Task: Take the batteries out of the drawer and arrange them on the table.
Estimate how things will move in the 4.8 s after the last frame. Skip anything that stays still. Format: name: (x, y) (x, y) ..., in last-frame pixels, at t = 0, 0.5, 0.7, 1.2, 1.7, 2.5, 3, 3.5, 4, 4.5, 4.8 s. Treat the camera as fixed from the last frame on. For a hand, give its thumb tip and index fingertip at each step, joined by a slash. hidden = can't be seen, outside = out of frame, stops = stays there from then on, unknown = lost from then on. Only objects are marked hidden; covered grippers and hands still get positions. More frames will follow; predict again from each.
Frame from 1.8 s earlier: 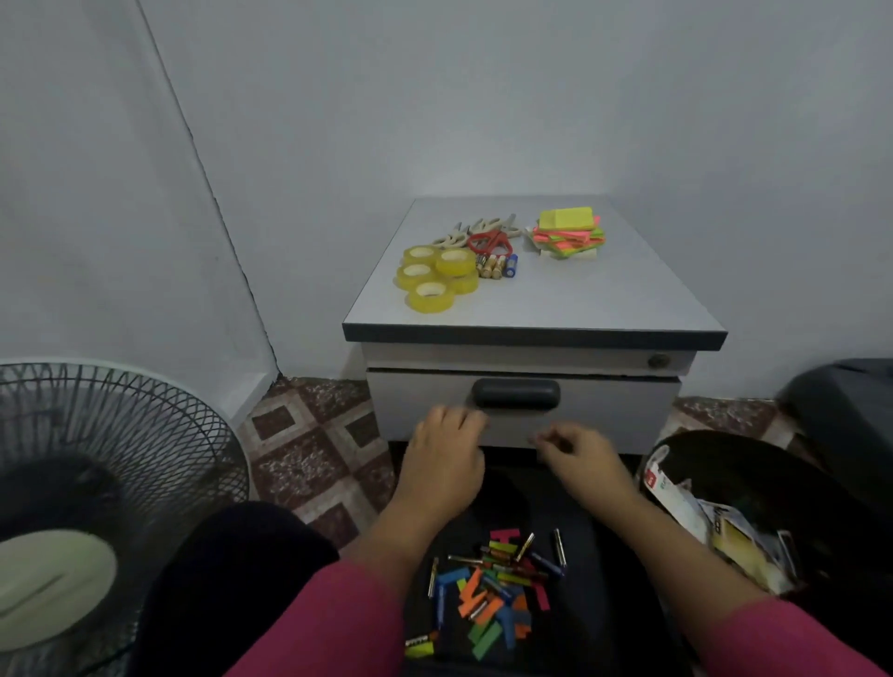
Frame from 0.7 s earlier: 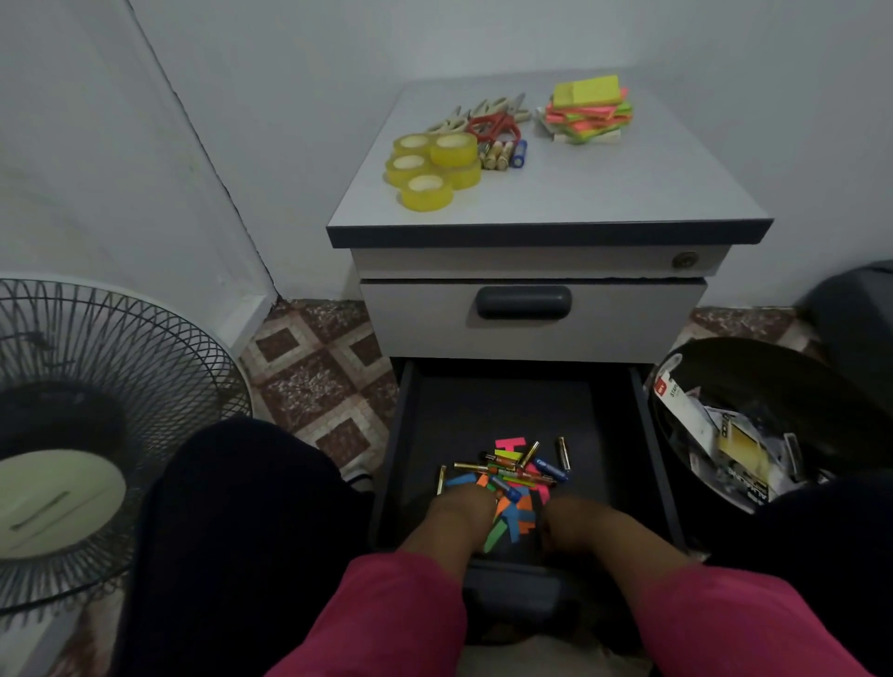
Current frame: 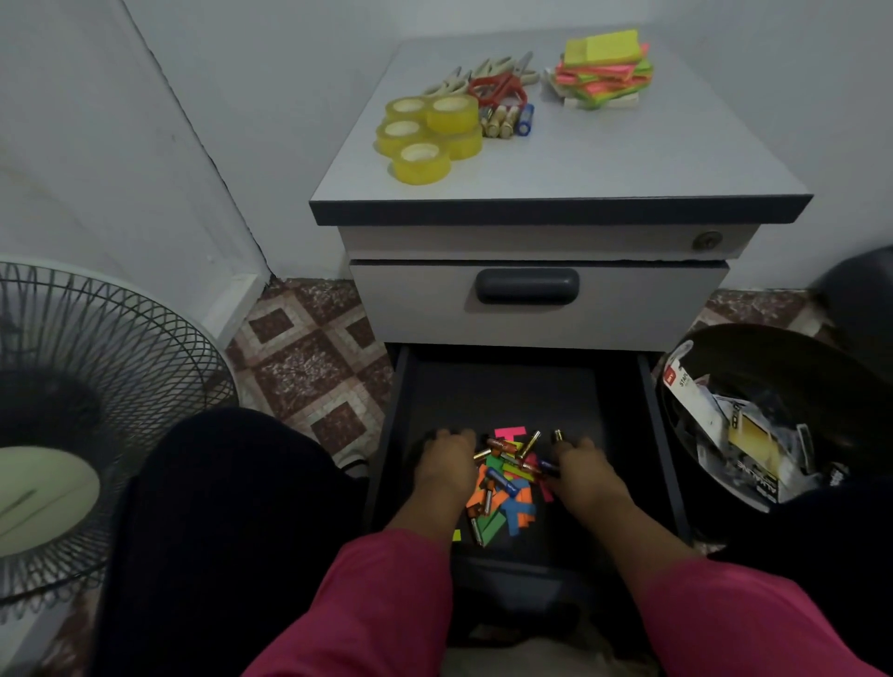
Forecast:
gold and blue battery pair: hidden hidden hidden (477, 416) (494, 336) (508, 129) (525, 166) (505, 149) (504, 149) (498, 142) (497, 143)
blue and brown battery pair: (551, 463) (550, 466) (549, 470) (556, 456) (548, 343) (553, 141) (559, 163) (536, 161) (525, 152) stops
left hand: (465, 465)/(467, 447) (469, 470)/(465, 461) (465, 462)/(466, 462) (473, 427)/(475, 417) (501, 340)/(496, 324) (528, 148)/(518, 118) (505, 150)/(504, 157) (508, 164)/(496, 157) (481, 165)/(488, 152) (487, 173)/(493, 169) (528, 146)/(504, 179)
right hand: (546, 473)/(552, 443) (552, 471)/(551, 461) (560, 475)/(556, 466) (554, 458)/(561, 473) (545, 355)/(542, 357) (549, 147)/(575, 166) (575, 135)/(565, 123) (543, 168)/(532, 138) (539, 153)/(527, 138) (531, 150)/(534, 126) (536, 152)/(532, 129)

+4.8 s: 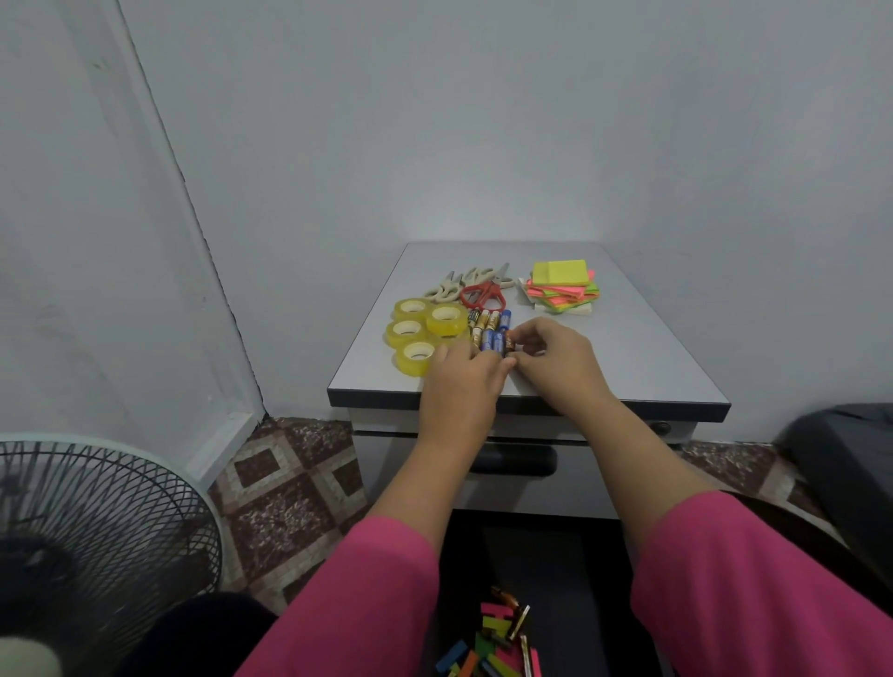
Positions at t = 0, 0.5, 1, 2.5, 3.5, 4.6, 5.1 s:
left hand: (507, 356)/(489, 373) (494, 353)/(486, 375) (478, 367)/(477, 373) (479, 559)/(477, 552) outside/(456, 668) (445, 663)/(438, 664) (481, 625)/(493, 608)
right hand: (513, 354)/(510, 337) (510, 351)/(507, 336) (512, 353)/(504, 341) (543, 572)/(528, 557) outside (525, 675)/(519, 659) (537, 669)/(537, 651)

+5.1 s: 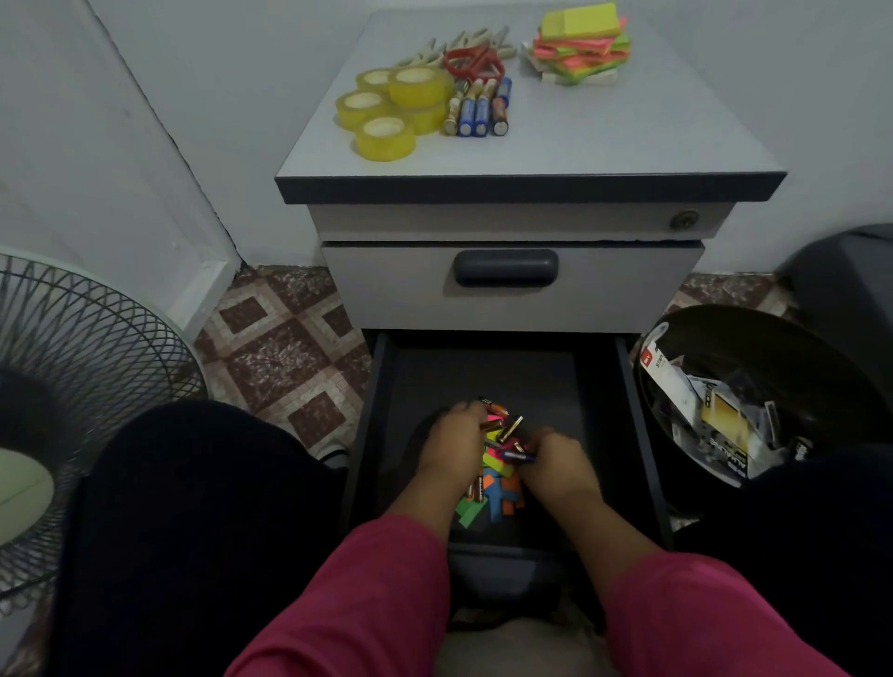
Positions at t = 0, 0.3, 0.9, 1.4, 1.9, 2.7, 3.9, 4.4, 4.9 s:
orange and gold battery pair: (486, 408) (499, 413) (476, 409) (492, 242) (534, 138) hidden (517, 127) stops
blue and gold battery pair: (516, 455) (531, 451) (528, 430) (564, 235) (559, 112) (524, 106) (525, 98) stops
left hand: (473, 430)/(485, 416) (468, 423)/(490, 394) (467, 407)/(474, 405) (476, 250)/(476, 211) (512, 167)/(528, 132) (531, 150)/(535, 120) (537, 122)/(534, 132) (522, 111)/(522, 125) (519, 111)/(520, 123)
right hand: (524, 461)/(525, 447) (537, 456)/(539, 442) (534, 440)/(538, 430) (572, 253)/(580, 221) (578, 104)/(578, 101) (568, 98)/(540, 84) (537, 97)/(539, 81) (550, 91)/(537, 82) (542, 100)/(532, 90)

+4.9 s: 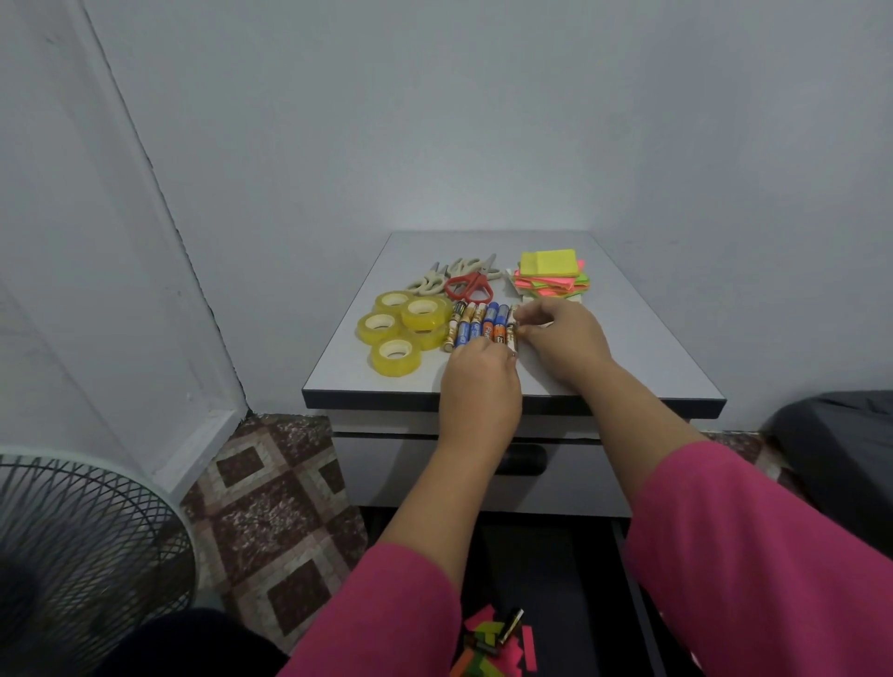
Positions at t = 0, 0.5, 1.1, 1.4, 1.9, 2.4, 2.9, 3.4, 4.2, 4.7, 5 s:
bunch of small orange batteries: hidden hidden outside hidden hidden hidden (486, 642) (488, 640) (447, 381) (453, 359) (450, 364)
gold battery: (511, 627) (511, 627) (511, 627) (511, 627) (516, 638) (521, 648) (527, 652) (527, 651) (493, 420) (469, 367) (470, 367)
left hand: (504, 345)/(505, 348) (509, 360)/(513, 366) (446, 637)/(439, 624) outside outside/(462, 671) (467, 646)/(478, 621) (461, 656)/(469, 641) (461, 656)/(467, 644) (445, 395)/(450, 409) (456, 367)/(436, 365) (438, 368)/(432, 359)
right hand: (522, 325)/(514, 317) (533, 333)/(520, 327) (524, 616)/(517, 611) (524, 669)/(513, 651) (524, 655)/(506, 604) (544, 650)/(529, 616) (544, 650)/(530, 637) (543, 654)/(526, 646) (501, 451)/(498, 423) (470, 380)/(468, 372) (482, 377)/(475, 355)

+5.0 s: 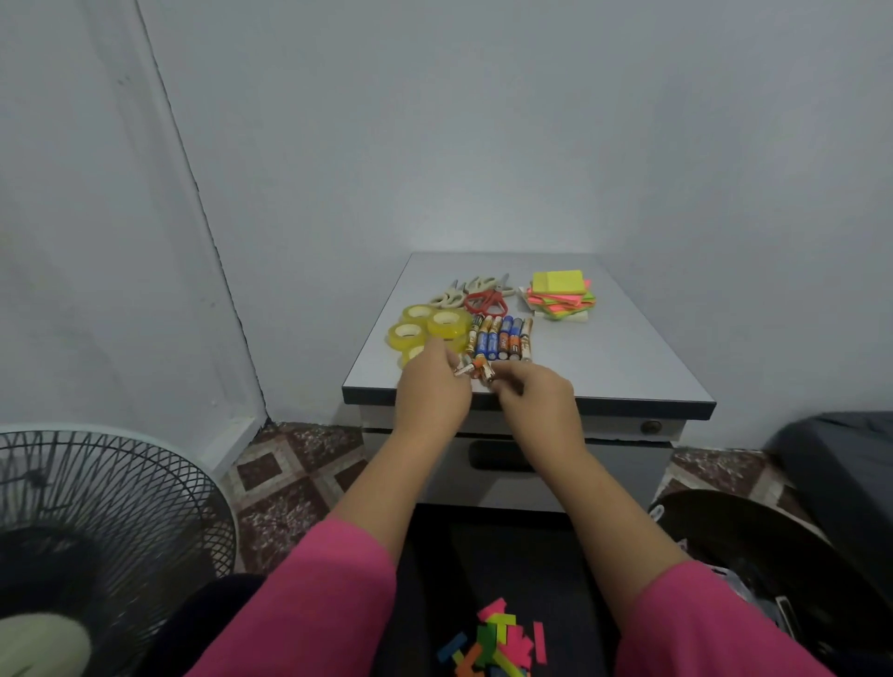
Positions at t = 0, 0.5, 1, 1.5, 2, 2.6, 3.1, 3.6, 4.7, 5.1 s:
left hand: (462, 370)/(457, 361) (446, 365)/(446, 373) (447, 362)/(449, 367) (451, 361)/(440, 372) (446, 393)/(451, 390) (466, 458)/(481, 418) outside/(440, 648) outside/(478, 673) outside/(451, 605) outside/(493, 626)
right hand: (500, 378)/(493, 359) (485, 373)/(491, 357) (479, 375)/(485, 360) (473, 374)/(479, 364) (480, 375)/(479, 370) (495, 414)/(481, 398) (538, 646)/(532, 638) outside outside/(540, 622) (512, 665)/(525, 639)

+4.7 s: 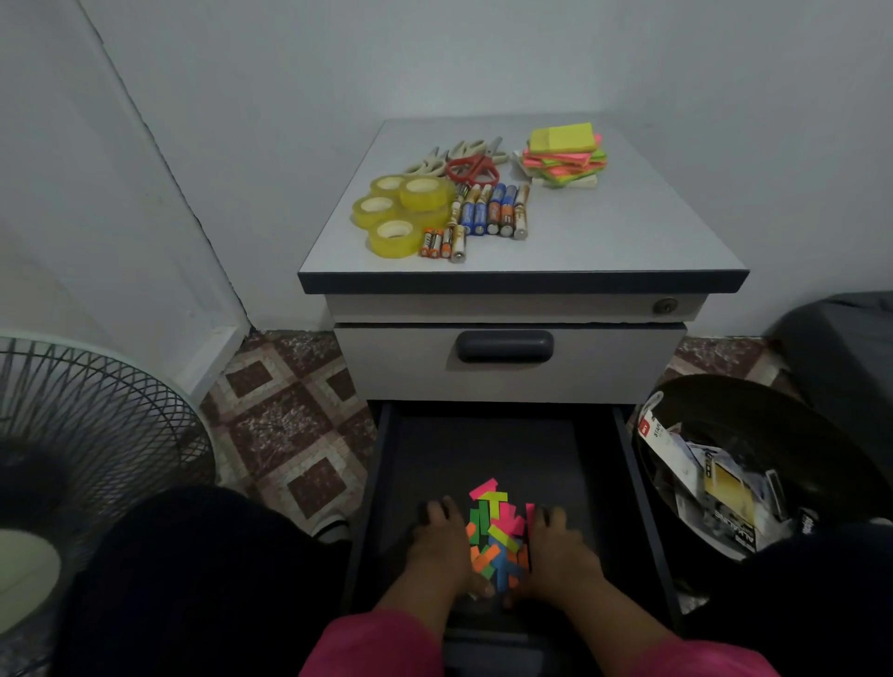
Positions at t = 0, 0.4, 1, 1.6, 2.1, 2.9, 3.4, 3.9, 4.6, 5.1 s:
pile of colorful paper tabs: (497, 537) (500, 525) (505, 528) (493, 559) (502, 544) (508, 546) (504, 519) (509, 540) stops
orange and blue paper tabs: hidden hidden hidden hidden hidden hidden hidden (489, 517) (557, 282) (585, 211)
pink paper tabs: hidden hidden hidden hidden hidden (537, 516) (522, 531) (528, 531) (618, 266) (607, 201)
left hand: (489, 590)/(445, 493) (496, 571)/(486, 509) (476, 507)/(499, 455) (468, 519)/(500, 508) (492, 583)/(471, 525) (485, 539)/(480, 541) (489, 531)/(471, 508) (487, 535)/(484, 533) (564, 291)/(568, 295) (578, 211)/(578, 206)
right hand: (505, 596)/(532, 504) (505, 543)/(518, 519) (501, 583)/(542, 522) (521, 540)/(519, 511) (501, 563)/(519, 516) (534, 532)/(535, 531) (515, 552)/(519, 533) (524, 531)/(525, 540) (608, 274)/(602, 263) (622, 217)/(595, 200)

